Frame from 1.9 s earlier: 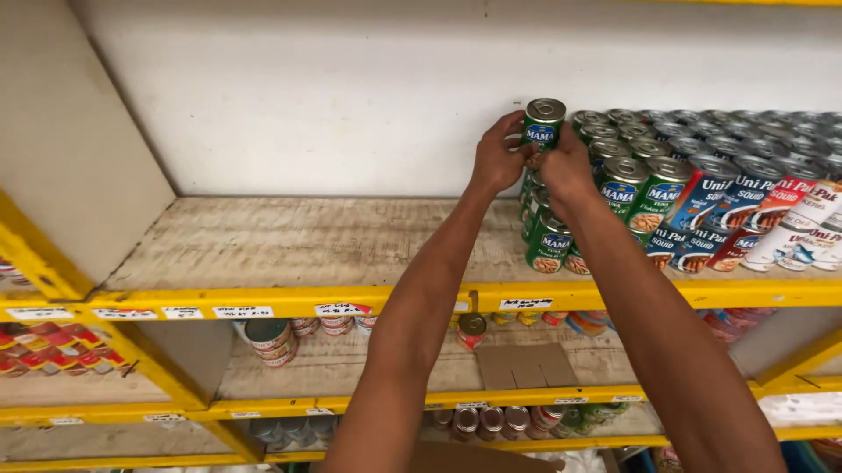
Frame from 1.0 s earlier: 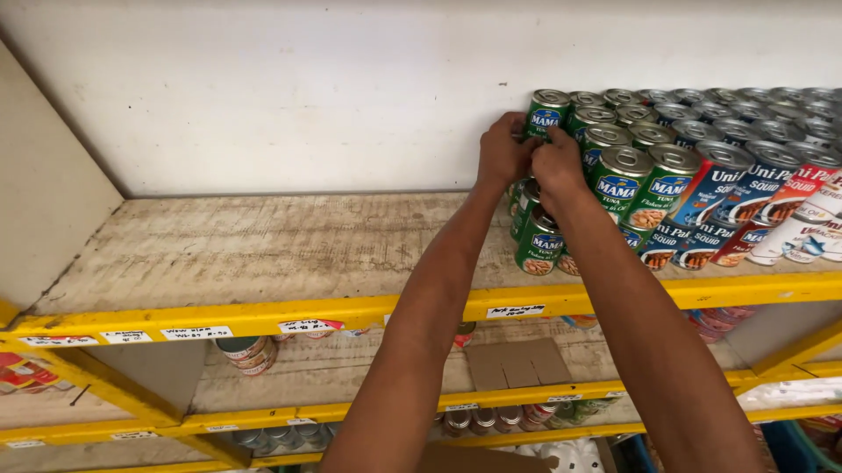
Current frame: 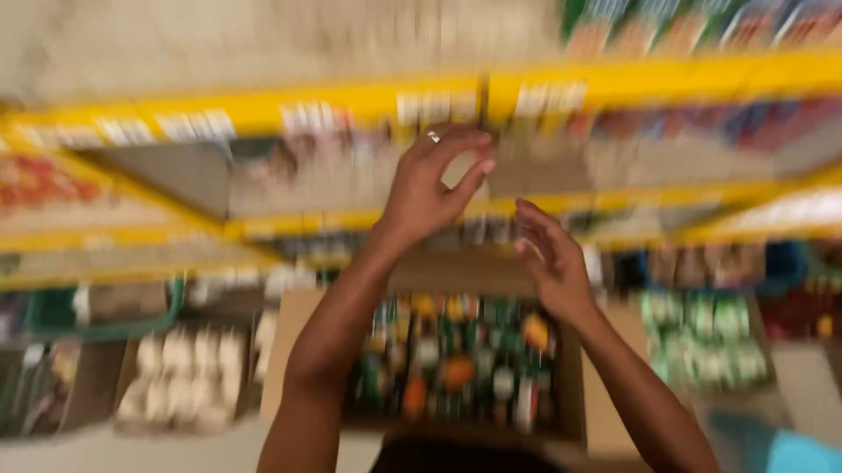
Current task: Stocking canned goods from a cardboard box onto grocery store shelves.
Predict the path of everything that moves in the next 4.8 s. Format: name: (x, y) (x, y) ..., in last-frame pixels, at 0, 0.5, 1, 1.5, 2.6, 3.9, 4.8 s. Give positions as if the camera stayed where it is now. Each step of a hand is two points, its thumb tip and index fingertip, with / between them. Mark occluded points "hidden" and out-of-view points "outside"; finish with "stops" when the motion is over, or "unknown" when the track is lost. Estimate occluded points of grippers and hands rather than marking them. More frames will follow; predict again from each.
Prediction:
green MAMA tuna can: hidden (390, 318) (390, 318) (391, 319) (460, 320) outside outside
left hand: (489, 162)/(483, 138) (429, 338)/(425, 333) (396, 322)/(398, 336) (391, 311)/(393, 325) (450, 327)/(452, 306) outside outside
right hand: (522, 246)/(522, 211) (476, 365)/(471, 361) (452, 379)/(447, 368) (440, 374)/(440, 367) (470, 330)/(472, 303) outside outside

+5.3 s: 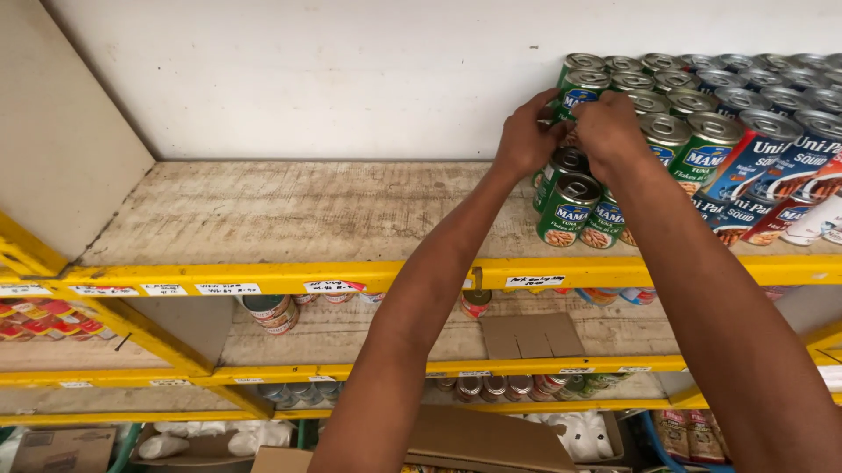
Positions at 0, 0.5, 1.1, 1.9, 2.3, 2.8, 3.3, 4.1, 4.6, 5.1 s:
left hand: (569, 126)/(556, 87) (565, 129)/(555, 88) (569, 136)/(557, 99) (568, 130)/(556, 96) (572, 118)/(563, 94) (579, 132)/(562, 100) (572, 119)/(556, 99) (583, 133)/(559, 102) (515, 228)/(503, 190) (413, 472)/(410, 457)
right hand: (574, 106)/(574, 106) (573, 109)/(569, 95) (571, 119)/(572, 105) (573, 127)/(569, 112) (573, 142)/(560, 128) (536, 219)/(548, 180) (512, 297)/(511, 269) (526, 314)/(528, 286) (526, 379)/(532, 354) outside

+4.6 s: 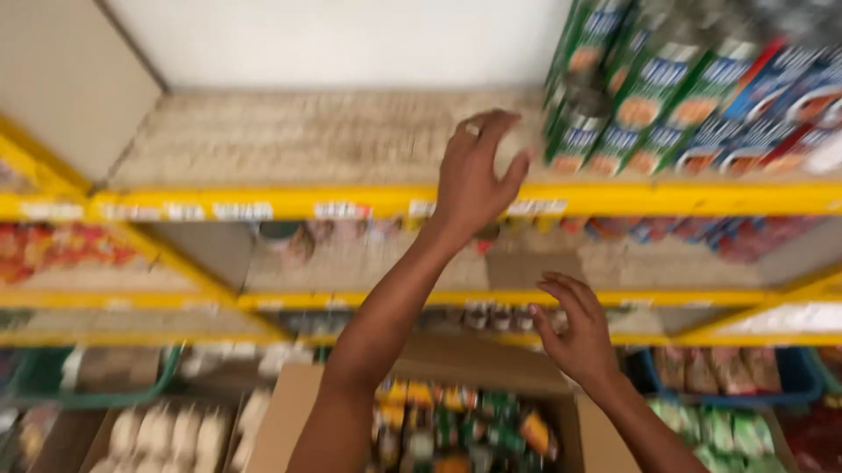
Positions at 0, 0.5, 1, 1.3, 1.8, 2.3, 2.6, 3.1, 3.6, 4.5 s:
green MAMA tuna can: hidden hidden (364, 446) (364, 446) (376, 465) (401, 448) (457, 374) (583, 138) (620, 19) (628, 20)
left hand: (526, 155)/(515, 115) (424, 401)/(421, 388) (371, 453)/(344, 438) (381, 453)/(359, 458) outside/(365, 454) (402, 460)/(401, 442) (448, 391)/(443, 354) (565, 166)/(557, 106) (610, 41)/outside (612, 42)/outside
right hand: (532, 309)/(539, 286) (477, 439)/(481, 425) outside outside outside outside/(411, 440) (462, 403)/(471, 363) (590, 173)/(618, 128) outside outside/(626, 13)

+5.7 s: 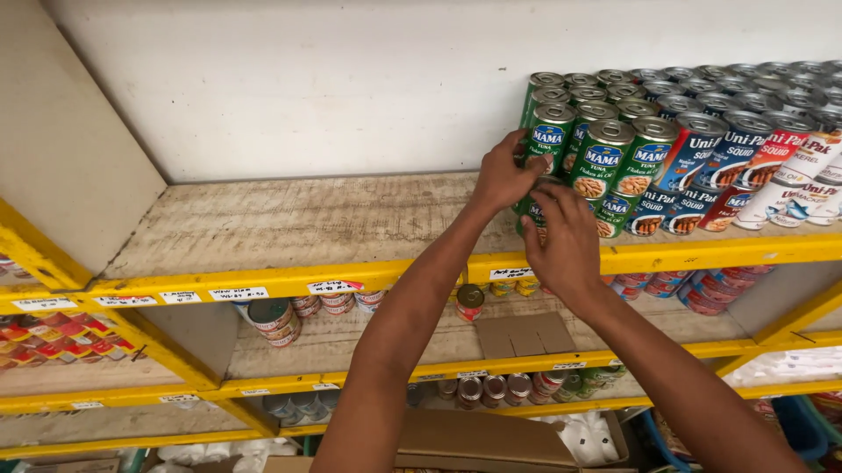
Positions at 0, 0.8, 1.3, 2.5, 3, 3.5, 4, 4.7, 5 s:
green MAMA tuna can: hidden hidden outside outside outside outside (580, 370) (608, 176) (592, 164)
left hand: (549, 159)/(524, 130) (496, 361)/(489, 336) outside outside outside outside (556, 374)/(555, 333) (573, 180)/(567, 139) (561, 171)/(556, 138)
right hand: (526, 221)/(533, 192) (536, 404)/(539, 386) outside outside outside outside/(538, 456) (580, 378)/(594, 338) (598, 186)/(617, 148) (583, 179)/(600, 153)

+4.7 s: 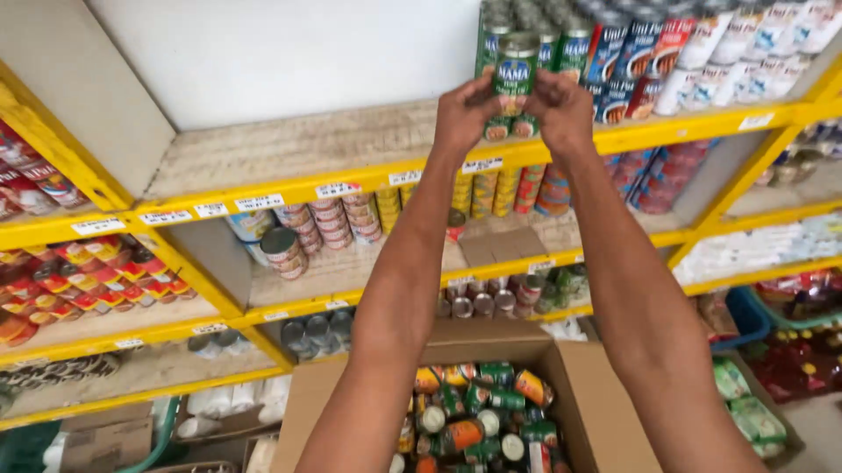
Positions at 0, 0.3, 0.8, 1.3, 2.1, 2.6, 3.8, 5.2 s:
green MAMA tuna can: (514, 75) (508, 74) (501, 69) (498, 70) (502, 67) (502, 69) hidden hidden
left hand: (504, 97)/(497, 69) (498, 96)/(491, 73) (496, 93)/(485, 70) (495, 94)/(482, 72) (501, 91)/(485, 72) (497, 100)/(478, 80) (438, 438)/(437, 437) outside/(460, 462)
right hand: (521, 97)/(530, 67) (513, 97)/(522, 76) (520, 97)/(518, 73) (523, 102)/(516, 80) (521, 103)/(516, 88) (516, 109)/(511, 97) (529, 449)/(527, 445) (468, 467)/(474, 463)

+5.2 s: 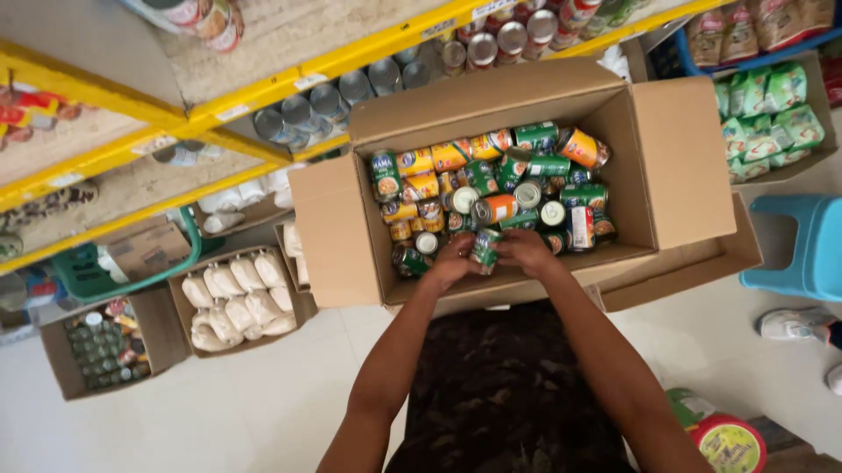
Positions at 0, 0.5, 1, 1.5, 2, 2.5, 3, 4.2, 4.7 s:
green MAMA tuna can: (485, 250) (499, 217) (484, 26) outside outside outside outside hidden hidden
left hand: (486, 268)/(483, 240) (483, 226)/(480, 202) (458, 81)/(440, 10) outside outside outside outside (444, 247)/(440, 246) (442, 255)/(442, 250)
right hand: (494, 245)/(497, 235) (514, 216)/(511, 200) (502, 65)/(503, 12) outside outside outside outside (509, 226)/(504, 226) (475, 216)/(486, 221)

